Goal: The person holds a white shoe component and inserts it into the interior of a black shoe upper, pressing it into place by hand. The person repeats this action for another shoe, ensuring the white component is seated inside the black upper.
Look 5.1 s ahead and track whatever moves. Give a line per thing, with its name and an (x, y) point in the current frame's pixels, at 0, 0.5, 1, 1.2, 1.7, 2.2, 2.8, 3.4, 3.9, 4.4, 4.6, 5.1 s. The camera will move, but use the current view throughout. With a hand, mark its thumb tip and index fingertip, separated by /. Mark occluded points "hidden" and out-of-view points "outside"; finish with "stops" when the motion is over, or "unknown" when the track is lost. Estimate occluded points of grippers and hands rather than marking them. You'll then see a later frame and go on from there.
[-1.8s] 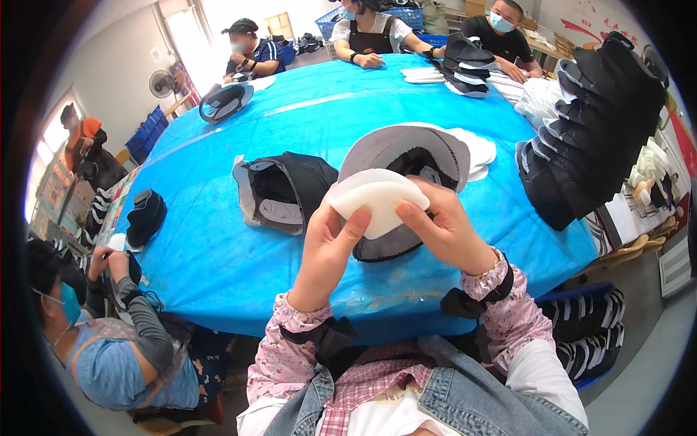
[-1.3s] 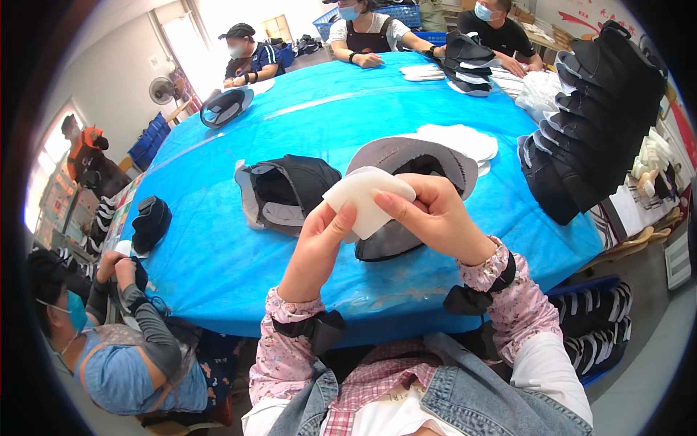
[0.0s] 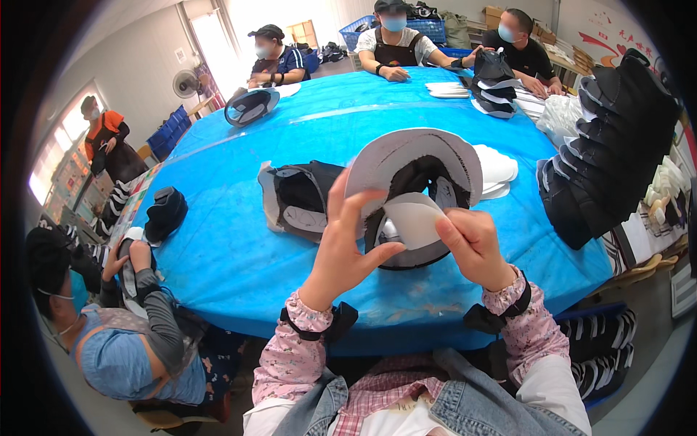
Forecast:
black shoe upper: (414, 183) (405, 190) (431, 160) (406, 155) (437, 170) (439, 169) (447, 176) (421, 166) (419, 169) (424, 168) (435, 169) (457, 183)
white heel insert: (414, 221) (427, 217) (429, 188) (415, 194) (416, 213) (413, 215) (406, 219) (416, 226) (419, 220) (431, 217) (432, 218) (443, 219)
left hand: (402, 242)/(376, 181) (389, 250)/(377, 212) (398, 196)/(393, 185) (384, 200)/(378, 204) (392, 205)/(387, 198) (394, 205)/(390, 196) (405, 196)/(400, 179) (408, 223)/(411, 192) (412, 221)/(410, 199) (419, 221)/(415, 199) (419, 220)/(415, 200) (426, 217)/(423, 207)
right hand: (436, 223)/(454, 240) (440, 216)/(458, 232) (438, 184)/(448, 197) (426, 190)/(434, 202) (423, 204)/(432, 218) (418, 206)/(431, 218) (413, 212)/(417, 218) (411, 212)/(416, 216) (431, 211)/(442, 220) (446, 208)/(456, 213) (448, 210)/(458, 216) (455, 214)/(463, 217)

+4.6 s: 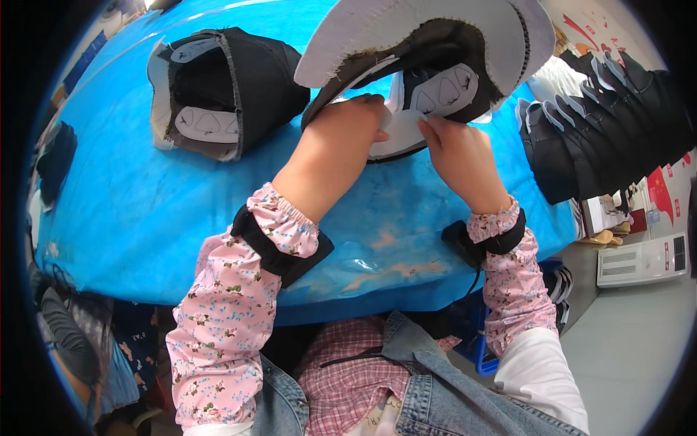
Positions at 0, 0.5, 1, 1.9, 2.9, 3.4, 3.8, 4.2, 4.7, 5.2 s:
black shoe upper: (425, 65) (446, 93) (434, 76) (325, 60) (300, 85) (329, 59) (434, 167) (468, 318) (500, 422) (479, 424)
white heel insert: (400, 133) (411, 137) (411, 134) (393, 132) (364, 146) (400, 136) (466, 188) (493, 235) (546, 379) (502, 390)
left hand: (383, 133)/(379, 105) (391, 130)/(387, 116) (387, 135)/(383, 120) (376, 129)/(369, 97) (333, 137)/(338, 127) (378, 168)/(382, 152) (420, 227)/(421, 214) (481, 273)/(453, 243) unknown
right hand: (423, 126)/(434, 137) (425, 133)/(433, 139) (424, 150)/(442, 161) (426, 134)/(426, 123) (399, 132)/(406, 106) (421, 117)/(427, 116) (533, 137)/(513, 122) (539, 233)/(503, 236) (648, 337)/(533, 335) (633, 348)/(536, 377)

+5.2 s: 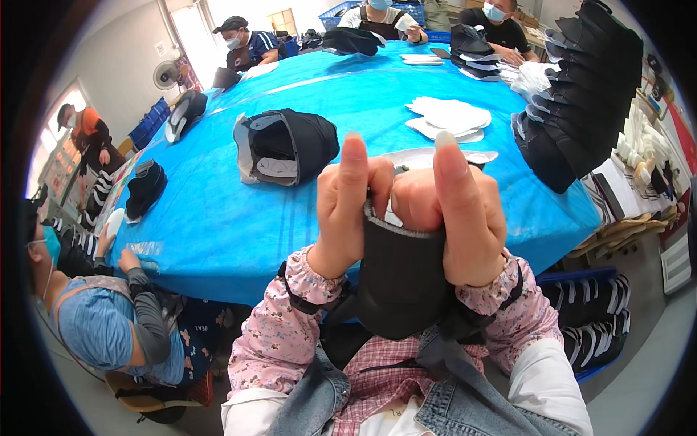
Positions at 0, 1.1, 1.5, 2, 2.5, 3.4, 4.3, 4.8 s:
black shoe upper: (403, 267) (403, 288) (411, 279) (422, 295) (404, 152) (392, 129) (389, 180) (397, 207)
white heel insert: (392, 215) (430, 242) (447, 247) (474, 253) (457, 241) (452, 216) (429, 250) (431, 265)
left hand: (330, 142)/(366, 211) (334, 168)/(363, 244) (382, 167)/(394, 233) (338, 172)/(381, 239) (460, 326)/(384, 275) (393, 247)/(403, 225) (392, 264)/(403, 262) (396, 284)/(401, 278)
right hand: (455, 148)/(414, 205) (455, 170)/(420, 233) (455, 227)/(452, 252) (492, 201)/(459, 246) (468, 325)/(493, 224) (463, 240)/(465, 236) (437, 276)/(434, 266) (454, 284)/(449, 275)

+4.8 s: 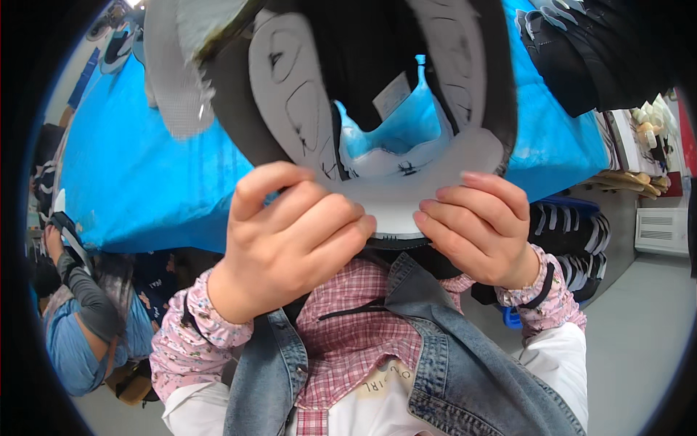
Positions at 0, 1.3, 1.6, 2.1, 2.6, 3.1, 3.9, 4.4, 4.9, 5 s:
black shoe upper: (354, 98) (409, 40) (524, 54) (515, 61) (512, 43) stops
white heel insert: (408, 196) (487, 100) (479, 79) hidden hidden hidden hidden hidden hidden hidden
black shoe upper: (193, 41) (193, 41) (193, 41) (193, 41) (193, 41) (215, 38) (233, 5) (240, 6) outside outside
left hand: (352, 230)/(359, 220) (379, 191)/(428, 151) (310, 177)/(349, 120) (305, 162)/(329, 95) (129, 55)/(127, 52) (162, 55)/(165, 53) (182, 34)/(201, 27) (188, 36)/(205, 27) (164, 35)/(181, 23) (154, 33)/(174, 15)
right hand: (441, 226)/(436, 213) (473, 166)/(470, 143) (576, 121)/(567, 104) (583, 112)/(588, 101) outside outside (347, 26)/(338, 10) outside outside (286, 1)/outside

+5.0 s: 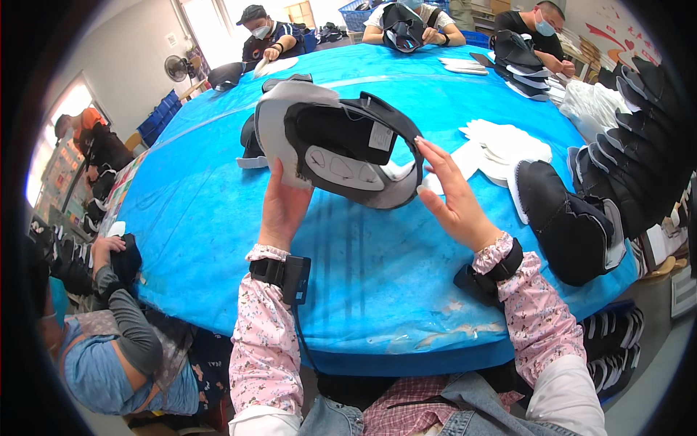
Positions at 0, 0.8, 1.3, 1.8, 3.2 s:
black shoe upper: (340, 147) (344, 128) (300, 126) (317, 127) (343, 159)
left hand: (276, 160)/(292, 144) (329, 169)/(340, 156) (305, 170)/(324, 155) (314, 170)/(309, 158) (313, 159)/(315, 147)
right hand: (417, 193)/(421, 144) (441, 174)/(449, 140) (435, 195)/(449, 164) (435, 195)/(447, 165) (440, 170)/(450, 174)

